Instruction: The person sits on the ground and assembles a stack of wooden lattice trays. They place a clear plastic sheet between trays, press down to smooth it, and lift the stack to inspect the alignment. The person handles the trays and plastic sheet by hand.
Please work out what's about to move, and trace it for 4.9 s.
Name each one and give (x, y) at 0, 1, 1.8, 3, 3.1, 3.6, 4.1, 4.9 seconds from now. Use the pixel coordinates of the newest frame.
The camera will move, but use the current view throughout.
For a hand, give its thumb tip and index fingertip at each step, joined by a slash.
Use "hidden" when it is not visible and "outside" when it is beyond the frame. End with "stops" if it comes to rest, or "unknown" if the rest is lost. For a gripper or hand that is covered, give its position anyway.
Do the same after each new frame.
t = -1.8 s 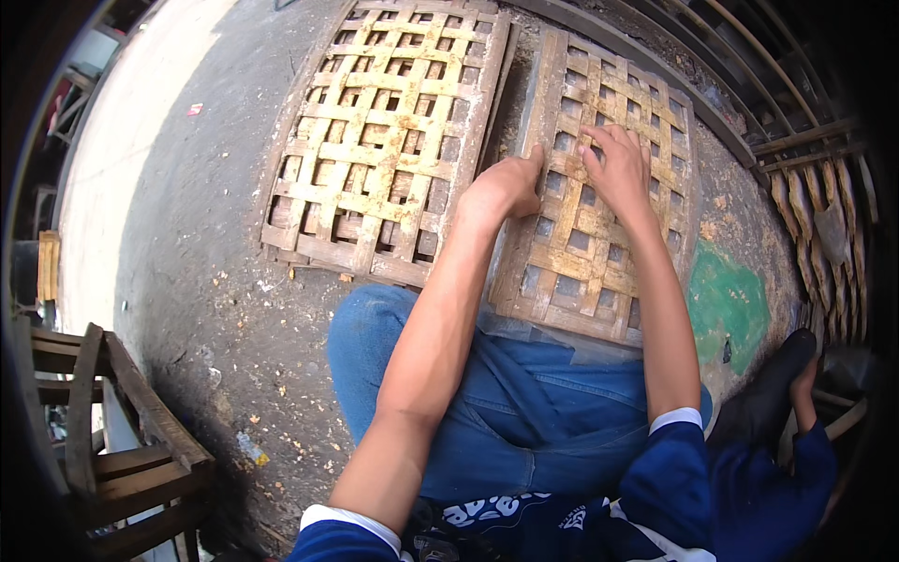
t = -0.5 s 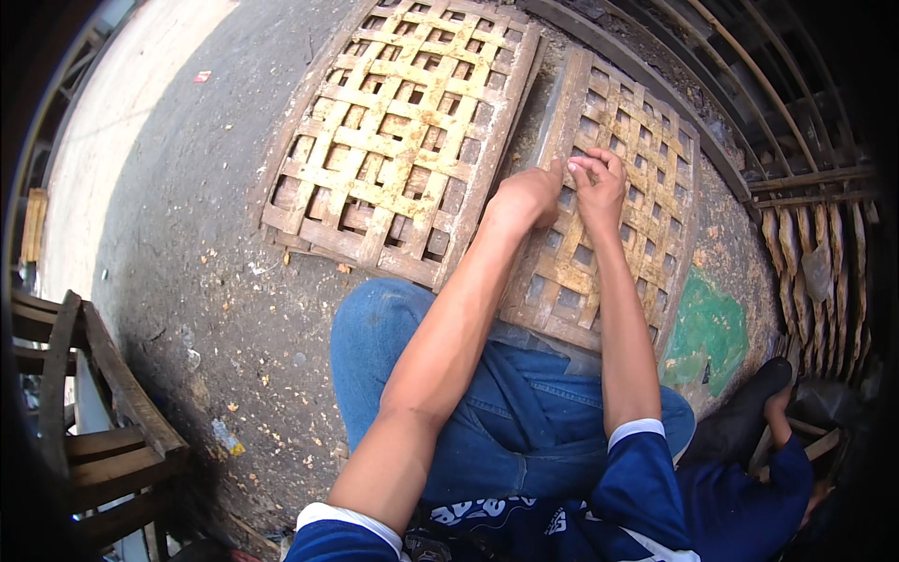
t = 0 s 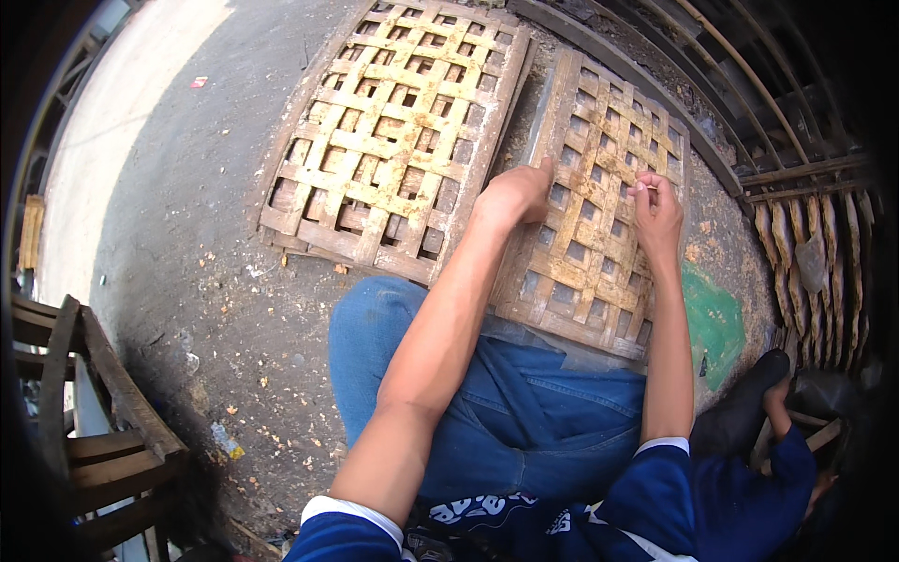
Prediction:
left hand: (533, 209)/(543, 160) (538, 179)/(552, 161) (543, 182)/(551, 162) (538, 184)/(553, 161) (537, 184)/(552, 161) (540, 184)/(553, 161) (538, 183)/(553, 159) (537, 208)/(542, 197)
right hand: (643, 190)/(643, 187) (720, 281)/(724, 281) (558, 205)/(561, 183) (550, 211)/(551, 201) (548, 212)/(551, 203) (549, 206)/(553, 204) (616, 191)/(615, 189) (709, 261)/(711, 259)

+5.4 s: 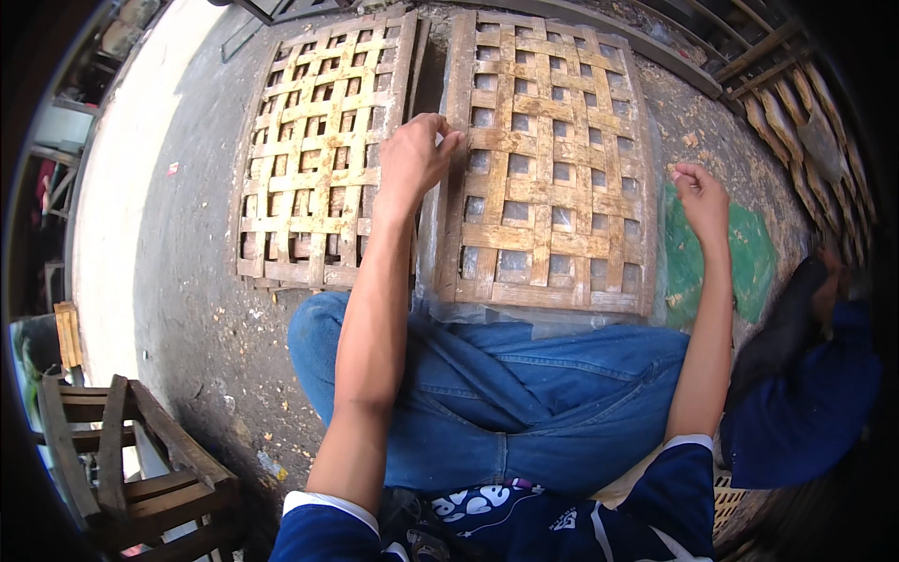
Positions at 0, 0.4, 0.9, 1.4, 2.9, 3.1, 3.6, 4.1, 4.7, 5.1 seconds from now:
left hand: (461, 132)/(442, 138) (410, 111)/(385, 94) (464, 146)/(452, 121) (467, 146)/(457, 121) (464, 148)/(454, 123) (463, 148)/(454, 123) (463, 148)/(453, 123) (471, 146)/(459, 119) stops
right hand: (675, 175)/(678, 169) (664, 177)/(669, 166) (647, 187)/(662, 171) (702, 160)/(704, 176) (650, 163)/(646, 147) (649, 162)/(645, 148) (648, 163)/(650, 158) (722, 194)/(730, 179) (646, 228)/(643, 203) (648, 221)/(650, 217)

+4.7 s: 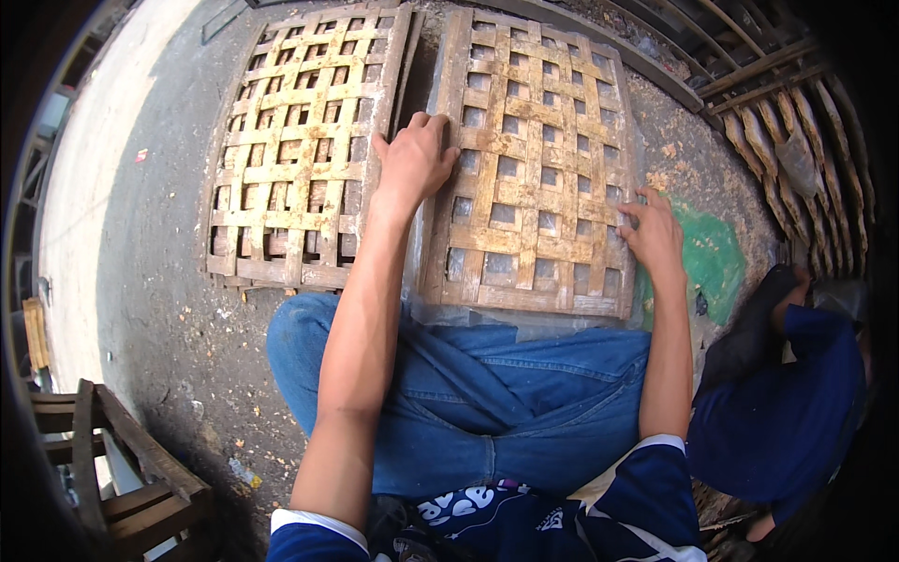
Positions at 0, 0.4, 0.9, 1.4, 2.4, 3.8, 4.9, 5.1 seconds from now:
right hand: (625, 233)/(623, 209) (627, 226)/(630, 222) (690, 199)/(702, 192) (628, 179)/(638, 163) (502, 86)/(507, 62) (580, 125)/(581, 115) (642, 215)/(651, 226) (645, 221)/(654, 216)

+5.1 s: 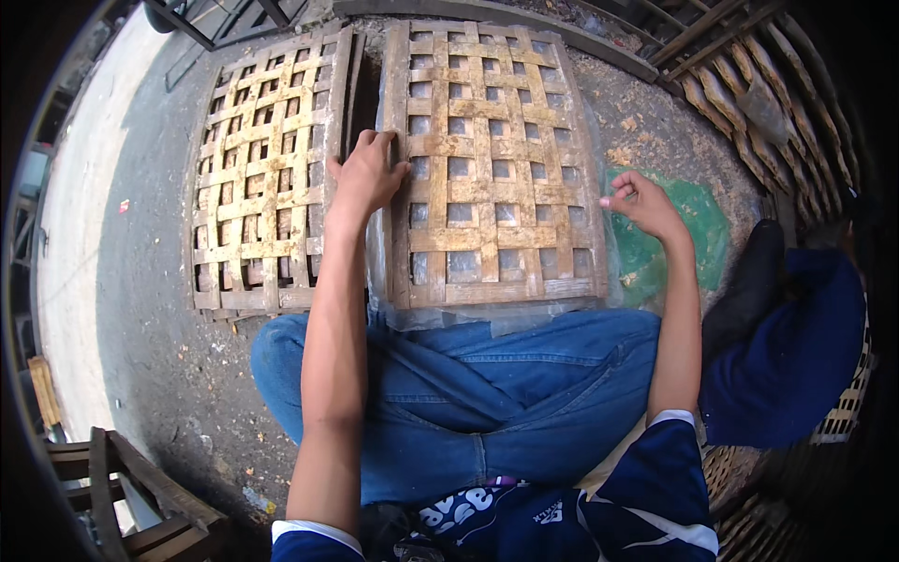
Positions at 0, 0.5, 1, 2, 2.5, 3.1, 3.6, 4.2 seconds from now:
right hand: (610, 194)/(619, 188) (598, 190)/(609, 177) (603, 178)/(608, 166) (590, 177)/(599, 152) (592, 161)/(602, 147) (591, 169)/(588, 147) (590, 162)/(594, 157) (632, 155)/(636, 144)

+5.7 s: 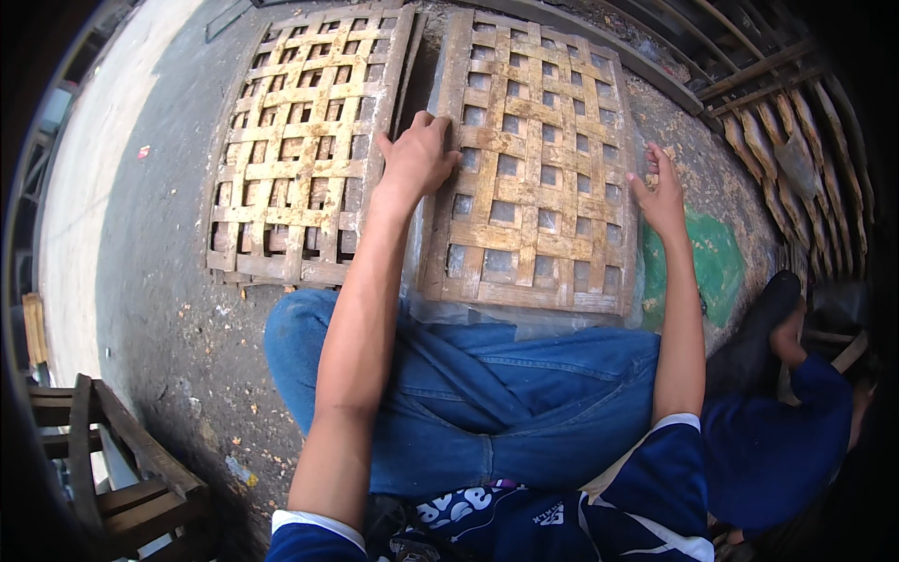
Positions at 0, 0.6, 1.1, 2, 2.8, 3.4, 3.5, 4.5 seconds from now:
right hand: (625, 179)/(650, 144) (609, 197)/(633, 152) (589, 236)/(602, 161) (513, 280)/(515, 271) (507, 259)/(509, 247) (494, 270)/(500, 264) (496, 263)/(503, 257) (678, 183)/(677, 175)

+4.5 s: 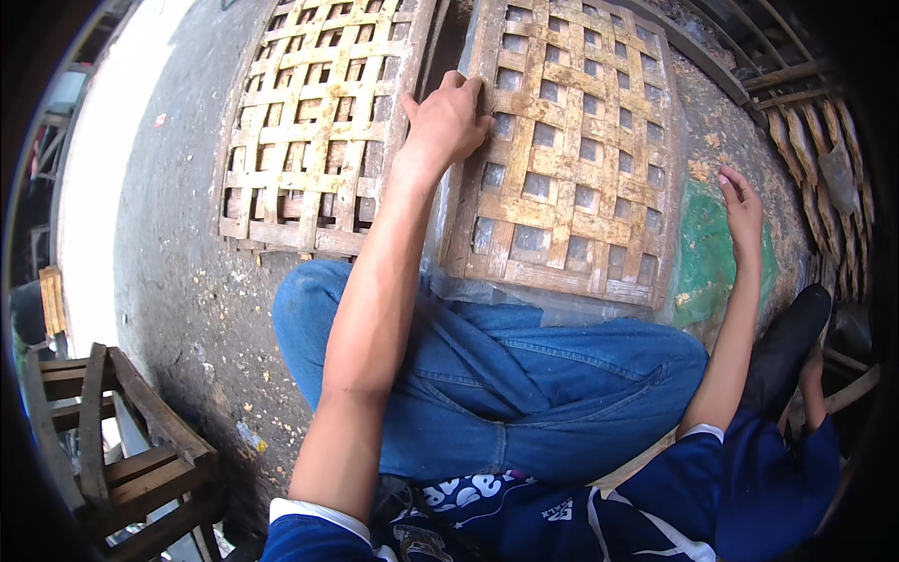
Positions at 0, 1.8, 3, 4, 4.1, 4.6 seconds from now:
clear plastic sheet: hidden (692, 438) (692, 438) (692, 438) (692, 438) (722, 363)
left hand: (485, 122)/(475, 81) (488, 115)/(477, 76) (487, 113)/(474, 75) (498, 107)/(482, 78) stops
right hand: (722, 175)/(722, 166) (847, 155)/(839, 123) (638, 428)/(658, 387) (741, 392)/(752, 365) (752, 392)/(765, 367) (727, 364)/(742, 331)

